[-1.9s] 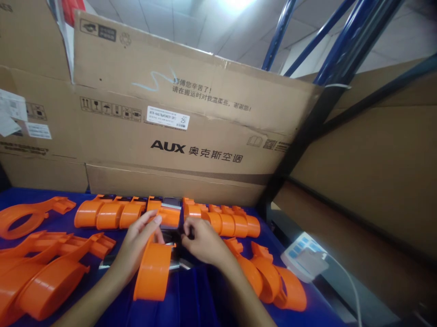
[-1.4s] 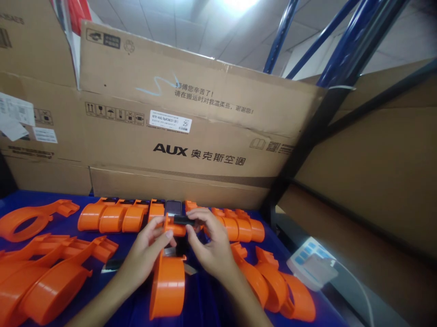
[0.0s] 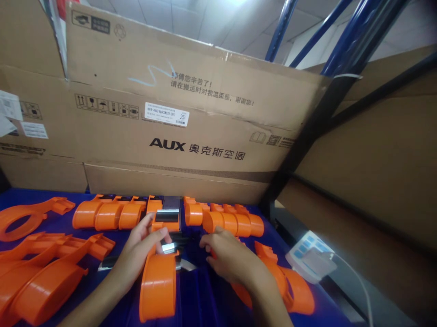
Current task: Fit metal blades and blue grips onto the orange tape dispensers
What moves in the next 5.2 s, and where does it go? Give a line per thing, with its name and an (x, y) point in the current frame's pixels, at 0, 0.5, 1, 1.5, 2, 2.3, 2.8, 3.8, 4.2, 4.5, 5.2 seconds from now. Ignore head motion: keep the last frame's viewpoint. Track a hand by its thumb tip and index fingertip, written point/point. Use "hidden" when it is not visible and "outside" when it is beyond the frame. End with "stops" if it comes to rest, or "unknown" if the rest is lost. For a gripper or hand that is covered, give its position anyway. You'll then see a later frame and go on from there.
glossy black blade plate: (167, 216) (167, 216) (167, 220) (167, 219) (167, 219) (167, 218) (167, 219) (167, 220) (171, 227) hidden hidden
small blue side cap: hidden hidden (192, 225) (196, 218) (195, 216) (189, 223) (186, 229) (180, 229) (181, 236) (177, 240) (155, 221)
left hand: (167, 225)/(164, 220) (166, 224)/(163, 219) (170, 225)/(167, 219) (169, 224)/(165, 217) (169, 223)/(166, 218) (170, 224)/(165, 218) (170, 225)/(165, 215) (170, 225)/(168, 217) (174, 232)/(171, 206) (178, 247)/(182, 217) (157, 222)/(168, 211)
right hand: (213, 255)/(201, 249) (212, 256)/(199, 253) (193, 226)/(192, 232) (190, 216)/(190, 218) (196, 216)/(198, 214) (187, 219)/(190, 219) (184, 228)/(186, 234) (179, 232)/(184, 241) (190, 222)/(185, 211) (183, 230)/(186, 219) (190, 259)/(202, 256)

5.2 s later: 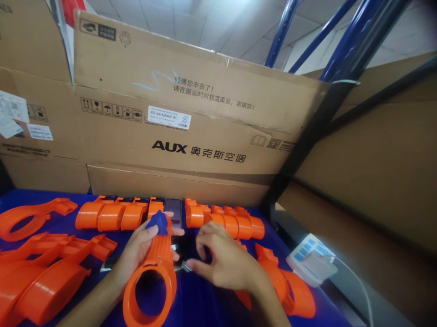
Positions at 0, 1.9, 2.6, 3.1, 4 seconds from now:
orange tape dispenser: (154, 271) (163, 264) (172, 249) (167, 241) (170, 222)
blue plastic grip: hidden (197, 236) (188, 233) (187, 234) (181, 237)
left hand: (160, 223)/(170, 212) (153, 228)/(159, 208) (159, 239)/(151, 211) (160, 246)/(144, 210) (166, 232)/(152, 214)
right hand: (192, 261)/(204, 257) (190, 232)/(187, 214) (182, 244)/(178, 219) (182, 244)/(187, 207) (177, 249)/(184, 214)

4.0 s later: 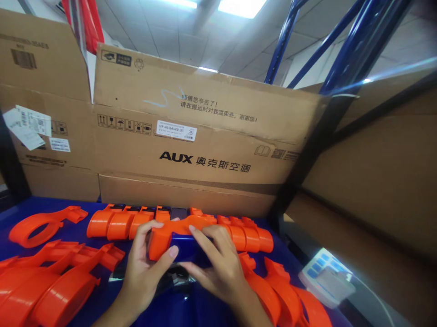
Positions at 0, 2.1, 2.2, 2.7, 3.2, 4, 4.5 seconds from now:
orange tape dispenser: (179, 233) hidden (74, 215) (77, 224) stops
orange tape dispenser: (44, 225) (44, 225) (44, 225) (44, 225) (88, 237) (180, 262) (157, 256)
right hand: (184, 260)/(191, 224) (223, 222)/(204, 226) (223, 221)/(205, 225) (227, 222)/(205, 225) (219, 224)/(201, 228) (203, 220)/(195, 216) (189, 239)/(186, 240)

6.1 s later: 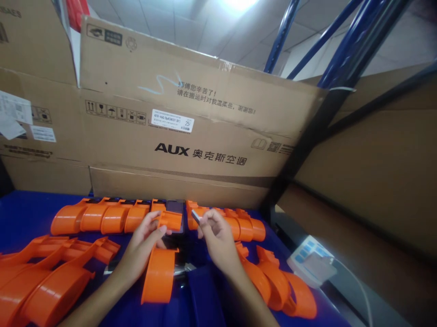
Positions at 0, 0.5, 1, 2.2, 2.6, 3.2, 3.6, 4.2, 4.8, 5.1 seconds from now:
orange tape dispenser: (161, 263) (160, 263) (164, 266) (147, 253) (152, 259) (157, 261) (169, 271) (168, 275) (153, 256) (154, 257)
silver metal blade: (197, 217) (193, 217) (188, 217) (159, 204) (166, 208) (170, 210) (172, 217) hidden hidden hidden
glossy black blade plate: hidden hidden hidden hidden hidden (188, 237) (186, 222) (178, 224) (161, 209) (162, 210)
left hand: (166, 222)/(163, 211) (166, 220)/(170, 219) (169, 221)/(173, 218) (150, 210)/(149, 226) (157, 213)/(160, 220) (164, 217)/(166, 219) (173, 227)/(173, 218) (176, 233)/(174, 219) (160, 218)/(158, 217) (161, 217)/(159, 214)

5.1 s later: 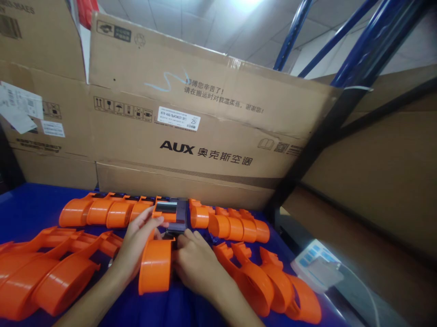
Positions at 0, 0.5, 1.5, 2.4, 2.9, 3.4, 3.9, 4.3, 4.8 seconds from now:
orange tape dispenser: (157, 253) (157, 254) (158, 256) (161, 261) (160, 263) (164, 268) (165, 268) stops
glossy black blade plate: (166, 207) (167, 209) (168, 210) (172, 214) (172, 216) (174, 219) stops
small blue side cap: hidden hidden hidden hidden (201, 216) (194, 223) (202, 229) (200, 222) (190, 227)
left hand: (164, 214)/(162, 211) (166, 216)/(163, 212) (166, 218)/(163, 210) (170, 224)/(166, 210) (169, 223)/(165, 211) (174, 227)/(171, 216) (175, 226)/(171, 216) (177, 228)/(172, 217) (178, 228)/(172, 217)
right hand: (174, 256)/(175, 259) (189, 245)/(186, 249) (204, 233)/(199, 235) (214, 239)/(212, 238) (204, 221)/(204, 228) (197, 226)/(200, 234) (200, 223)/(197, 221) (200, 221)/(203, 217) (188, 229)/(191, 235)

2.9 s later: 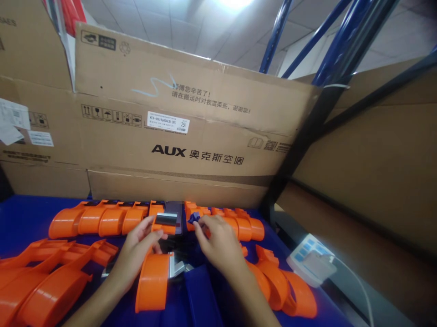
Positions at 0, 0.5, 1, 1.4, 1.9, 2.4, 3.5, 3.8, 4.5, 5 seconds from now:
orange tape dispenser: (155, 269) (158, 273) (159, 273) (160, 275) (161, 275) (160, 274) (164, 282) (161, 283) (156, 282) (157, 286)
small blue side cap: (195, 218) (187, 225) (195, 231) (193, 224) (183, 230) (181, 232) (184, 246) (176, 243) (165, 235) (166, 245)
blue plastic grip: hidden hidden hidden hidden hidden hidden hidden hidden (200, 292) (191, 260)
left hand: (162, 227)/(159, 215) (167, 230)/(165, 220) (168, 229)/(165, 220) (170, 231)/(165, 220) (170, 232)/(166, 221) (170, 231)/(166, 222) (180, 253)/(181, 222) (180, 245)/(183, 226) (169, 236)/(173, 220) (167, 247)/(178, 227)
right hand: (198, 222)/(199, 229) (190, 228)/(193, 236) (193, 225)/(190, 223) (192, 223)/(196, 219) (181, 231)/(184, 238) (181, 235)/(184, 242) (187, 232)/(183, 220) (178, 235)/(183, 235) (211, 273)/(201, 266) (199, 237)/(201, 235)

